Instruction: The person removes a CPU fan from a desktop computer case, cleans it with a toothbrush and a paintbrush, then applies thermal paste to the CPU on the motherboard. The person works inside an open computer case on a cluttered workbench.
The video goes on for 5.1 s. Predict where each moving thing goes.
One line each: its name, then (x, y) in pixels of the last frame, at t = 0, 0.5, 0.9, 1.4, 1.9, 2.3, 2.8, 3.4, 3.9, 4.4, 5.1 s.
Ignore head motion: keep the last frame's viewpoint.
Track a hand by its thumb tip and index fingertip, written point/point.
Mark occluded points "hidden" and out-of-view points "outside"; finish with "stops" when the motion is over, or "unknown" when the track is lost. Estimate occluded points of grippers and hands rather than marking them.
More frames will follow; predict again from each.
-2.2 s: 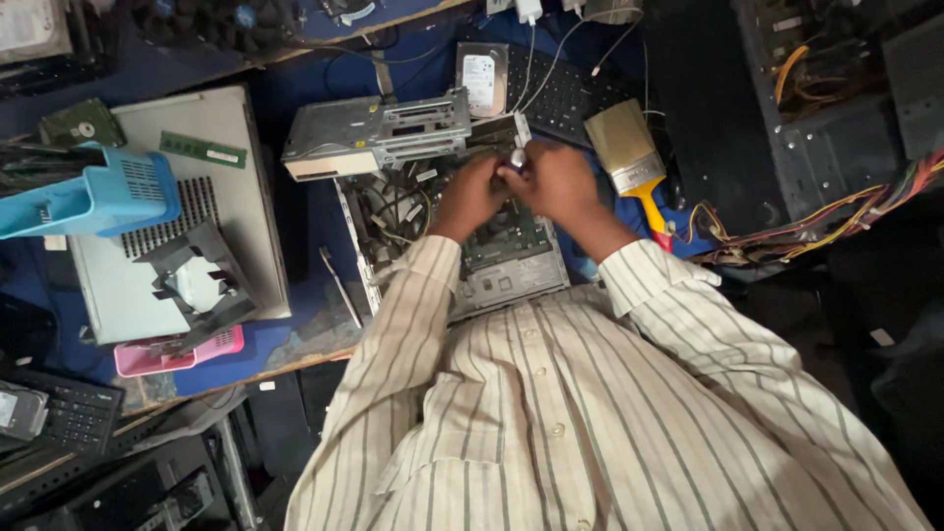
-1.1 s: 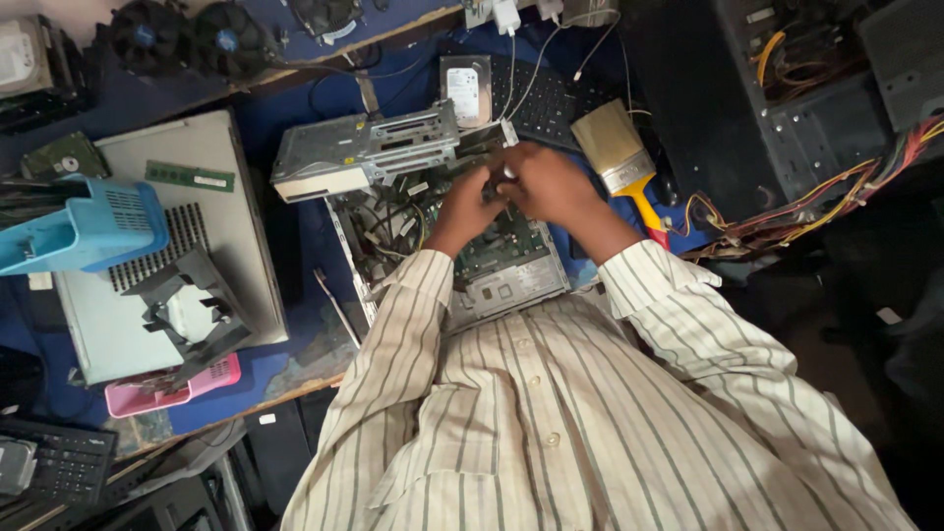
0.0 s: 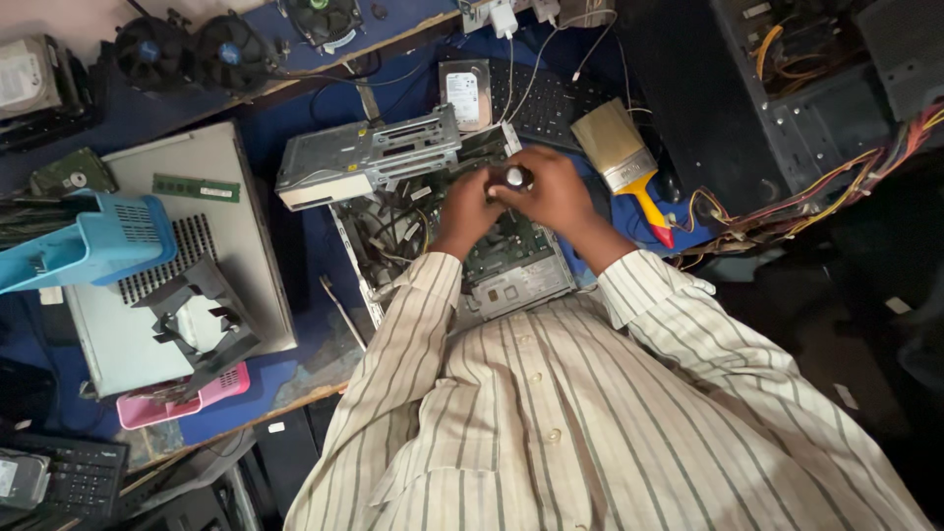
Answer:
right hand: (494, 193)/(505, 166) (502, 196)/(492, 157) (489, 203)/(496, 171) (497, 205)/(500, 170) (508, 201)/(501, 161) (500, 192)/(526, 165) (503, 193)/(503, 156) (502, 196)/(505, 162) (501, 195)/(512, 164) (498, 191)/(514, 164) (506, 189)/(512, 156)

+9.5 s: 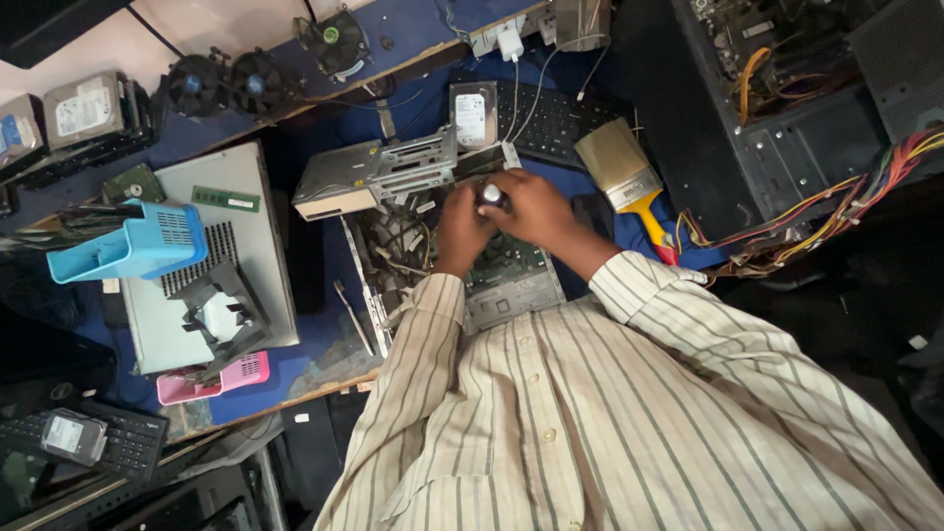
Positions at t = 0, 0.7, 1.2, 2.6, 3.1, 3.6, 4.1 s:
purple-handled screwdriver: (491, 198) (495, 193) (488, 194) (491, 204) (449, 212) (365, 300) (374, 299)
left hand: (498, 210)/(485, 187) (499, 212)/(486, 192) (493, 211)/(487, 183) (499, 212)/(488, 184) (469, 215)/(458, 200) (388, 290)/(380, 283) (404, 292)/(394, 285)
right hand: (484, 212)/(485, 183) (486, 207)/(497, 166) (489, 209)/(486, 167) (484, 218)/(496, 182) (504, 228)/(493, 180) (476, 264)/(462, 222) (484, 264)/(460, 225)

